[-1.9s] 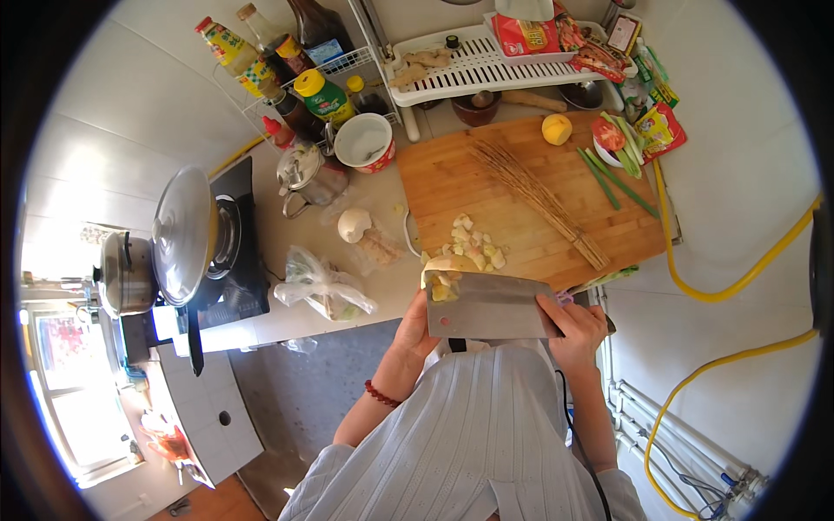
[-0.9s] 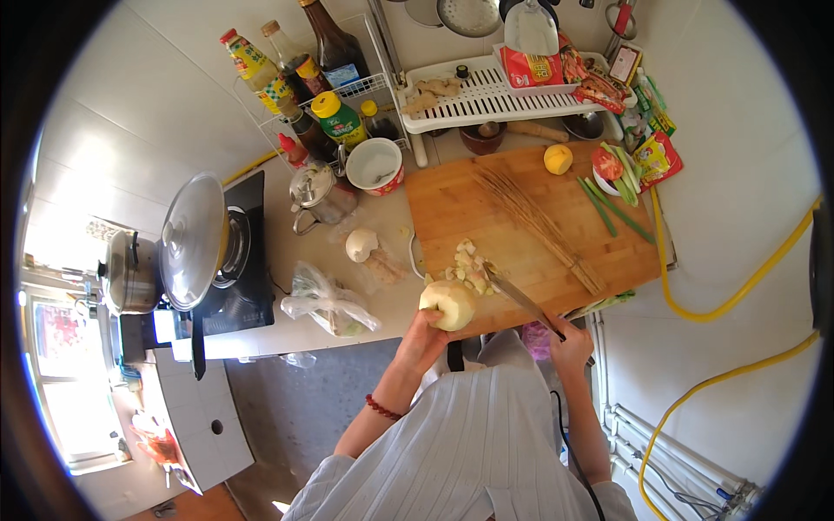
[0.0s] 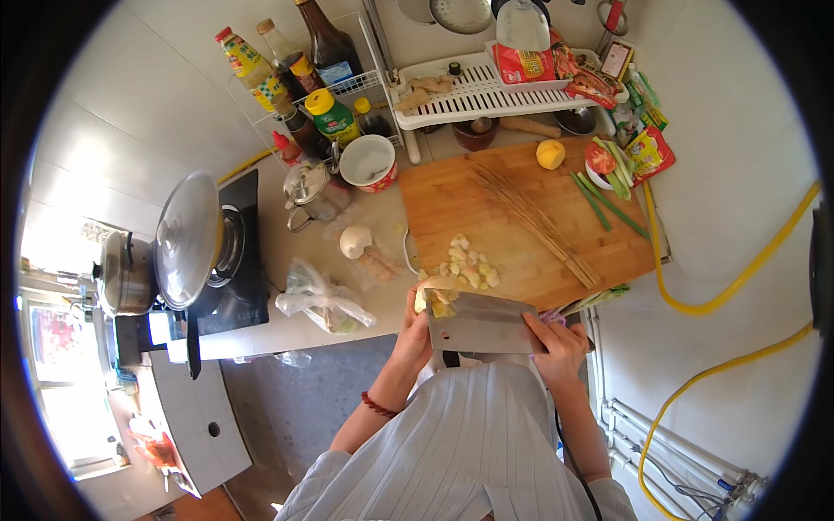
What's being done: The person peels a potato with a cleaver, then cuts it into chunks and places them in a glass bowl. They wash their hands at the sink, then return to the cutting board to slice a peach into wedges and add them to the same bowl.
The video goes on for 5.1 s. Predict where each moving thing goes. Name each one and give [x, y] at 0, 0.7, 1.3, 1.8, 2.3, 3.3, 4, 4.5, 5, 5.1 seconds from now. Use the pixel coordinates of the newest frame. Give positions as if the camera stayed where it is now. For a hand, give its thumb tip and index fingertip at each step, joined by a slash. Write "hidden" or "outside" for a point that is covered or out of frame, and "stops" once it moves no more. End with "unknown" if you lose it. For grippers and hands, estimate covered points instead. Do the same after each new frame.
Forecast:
peeled pale yellow potato: [437, 289] [417, 278] [452, 241] [464, 260] [468, 261] [450, 280] [447, 275] [445, 287] [428, 288] [429, 290]
steel cleaver with dark handle: [487, 324] [512, 299] [515, 314] [544, 278] [506, 309] [527, 287] [490, 319] [514, 295] [492, 316] [494, 318]
left hand: [434, 303]/[432, 282] [403, 282]/[421, 263] [442, 237]/[452, 231] [457, 269]/[469, 253] [472, 281]/[461, 246] [434, 280]/[450, 266] [422, 289]/[445, 281] [437, 292]/[444, 274] [443, 297]/[436, 275] [444, 300]/[437, 275]
right hand: [533, 330]/[532, 319] [552, 309]/[551, 302] [559, 324]/[556, 311] [558, 330]/[562, 314] [554, 326]/[556, 317] [563, 332]/[560, 313] [538, 328]/[540, 317] [555, 330]/[553, 312] [540, 327]/[542, 315] [541, 328]/[543, 316]

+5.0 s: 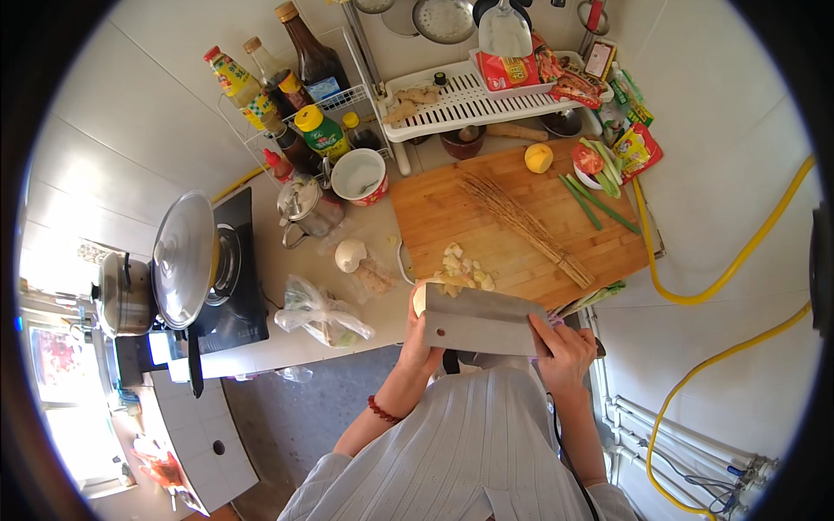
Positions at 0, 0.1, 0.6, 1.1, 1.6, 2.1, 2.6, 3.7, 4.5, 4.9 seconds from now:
peeled pale yellow potato: [424, 298] [424, 300] [438, 307] [427, 293] [425, 291] [439, 300] [434, 287] [446, 310] [442, 290] [444, 290]
steel cleaver with dark handle: [487, 322] [490, 323] [506, 303] [487, 314] [484, 318] [513, 291] [493, 321] [508, 300] [484, 333] [489, 331]
left hand: [438, 306]/[431, 284] [439, 309]/[431, 284] [433, 322]/[429, 285] [416, 293]/[445, 281] [417, 295]/[445, 286] [407, 292]/[447, 280] [418, 304]/[447, 296] [433, 309]/[448, 294] [450, 307]/[438, 280] [444, 304]/[442, 278]

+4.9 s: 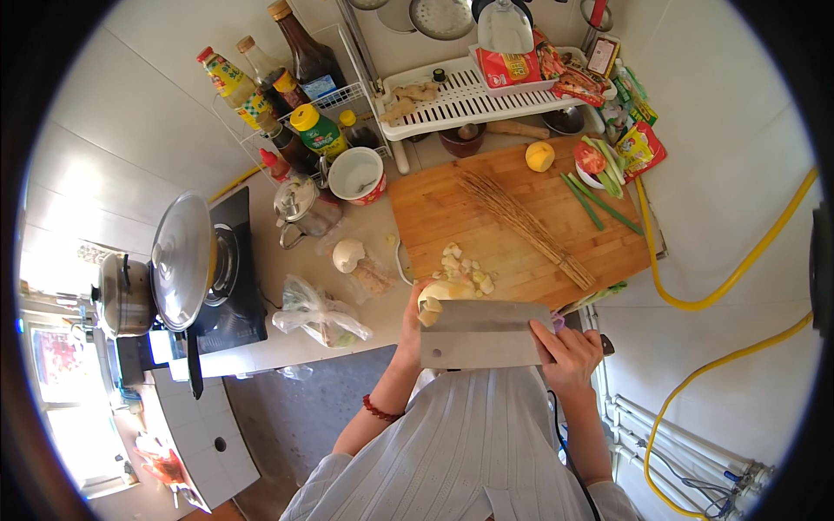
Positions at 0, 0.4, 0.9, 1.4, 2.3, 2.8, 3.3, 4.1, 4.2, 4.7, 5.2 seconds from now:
peeled pale yellow potato: [442, 293] [432, 305] [443, 309] [429, 304] [410, 295] [456, 256] [441, 254] [440, 255] [443, 256] [450, 265] [446, 264]
steel cleaver with dark handle: [487, 335] [494, 328] [514, 293] [491, 331] [514, 308] [512, 323] [542, 307] [548, 308] [558, 297] [556, 260] [556, 253]
left hand: [442, 307]/[440, 280] [455, 314]/[442, 288] [457, 321]/[438, 288] [461, 320]/[432, 283] [394, 296]/[412, 279] [444, 251]/[456, 249] [413, 245]/[444, 242] [414, 246]/[438, 243] [418, 246]/[444, 244] [420, 254]/[458, 252] [420, 255]/[464, 257]
right hand: [540, 333]/[538, 323] [541, 328]/[542, 319] [553, 327]/[550, 312] [538, 335]/[537, 325] [557, 319]/[556, 309] [559, 327]/[554, 315] [566, 341]/[568, 332] [559, 342]/[562, 335] [553, 338]/[555, 332] [532, 321]/[538, 312] [539, 316]/[532, 321]

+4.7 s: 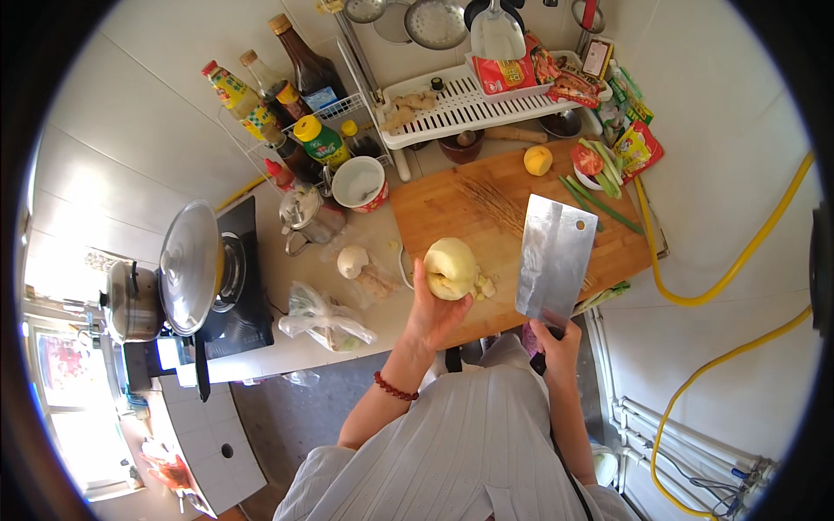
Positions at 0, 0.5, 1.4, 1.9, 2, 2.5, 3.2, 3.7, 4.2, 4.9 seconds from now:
peeled pale yellow potato: [450, 268] [446, 267] [434, 274] [432, 281] [431, 278] [432, 281] [438, 286] [435, 295] [441, 298] [451, 306]
steel cleaver with dark handle: [555, 262] [553, 254] [504, 318] [504, 320] [504, 317] [508, 309] [504, 321] [501, 324] [508, 314] [559, 234]
left hand: [420, 258]/[457, 255] [420, 259]/[463, 261] [401, 267]/[453, 256] [403, 273]/[439, 263] [409, 277]/[441, 260] [408, 284]/[437, 262] [407, 279]/[448, 270] [423, 314]/[438, 268] [411, 296]/[444, 282] [413, 293]/[465, 278]
right hand: [532, 322]/[539, 313] [538, 317]/[531, 322] [560, 348]/[556, 327] [570, 356]/[559, 331] [565, 356]/[554, 329] [545, 357]/[544, 350] [560, 364]/[554, 342] [565, 367]/[554, 340] [549, 359]/[550, 350] [545, 311]/[544, 340]

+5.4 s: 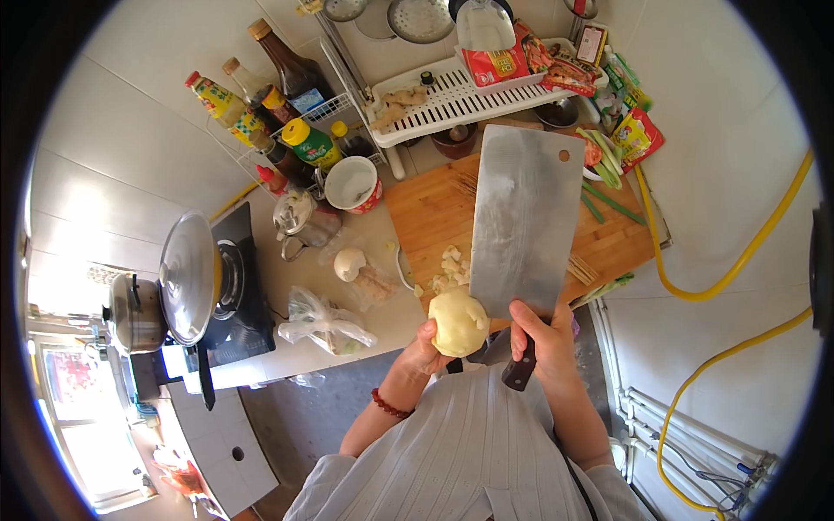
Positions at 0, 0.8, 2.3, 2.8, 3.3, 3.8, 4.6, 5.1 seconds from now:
peeled pale yellow potato: [459, 323] [451, 292] [420, 307] [434, 315] [428, 320] [431, 310] [430, 282] [435, 285]
steel cleaver with dark handle: [525, 224] [491, 218] [519, 218] [505, 209] [492, 224] [509, 216] [550, 267] [602, 243]
bundle of bamboo skewers: [579, 270] [579, 270] [579, 270] [579, 270] [579, 270] [579, 270] [579, 270] [555, 194]
green onion stalks: [605, 202] [605, 202] [605, 202] [605, 202] [605, 202] [605, 202] [605, 202] [588, 182]
left hand: [423, 319]/[466, 297] [428, 277]/[463, 278] [389, 305]/[429, 269] [409, 333]/[438, 273] [396, 330]/[438, 282] [407, 323]/[437, 278] [420, 282]/[432, 275] [432, 285]/[432, 280]
right hand: [518, 300]/[524, 336] [498, 266]/[503, 281] [516, 277]/[519, 279] [493, 315]/[492, 323] [477, 327]/[474, 328] [487, 317]/[486, 319] [570, 312]/[577, 311] [609, 282]/[616, 282]

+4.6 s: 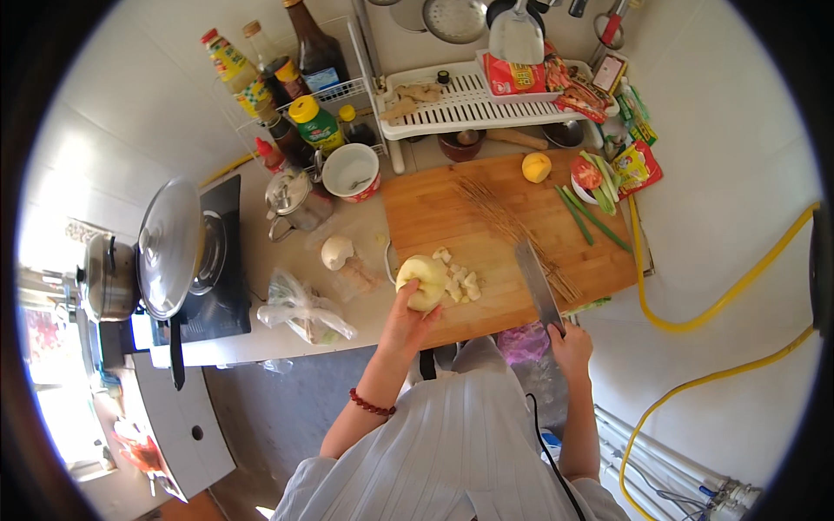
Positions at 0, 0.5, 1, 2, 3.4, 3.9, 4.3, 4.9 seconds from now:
peeled pale yellow potato: [421, 281] [422, 284] [506, 277] [506, 273] [490, 282] [461, 281] [466, 257] [519, 245]
steel cleaver with dark handle: [537, 280] [589, 264] [547, 284] [541, 289] [538, 280] [521, 292] [529, 294] [547, 304]
bundle of bamboo skewers: [516, 233] [551, 213] [547, 222] stops
left hand: [412, 281]/[423, 275] [421, 285]/[420, 278] [509, 281]/[493, 268] [509, 273]/[493, 269] [474, 288]/[485, 274] [436, 280]/[463, 264] [450, 259]/[474, 244] [509, 238]/[516, 240]
right hand: [551, 326]/[558, 326] [591, 301]/[597, 303] [567, 329]/[568, 322] [565, 332]/[565, 322] [553, 318]/[559, 311] [545, 327]/[552, 317] [552, 332]/[557, 320] [571, 322]/[571, 315]

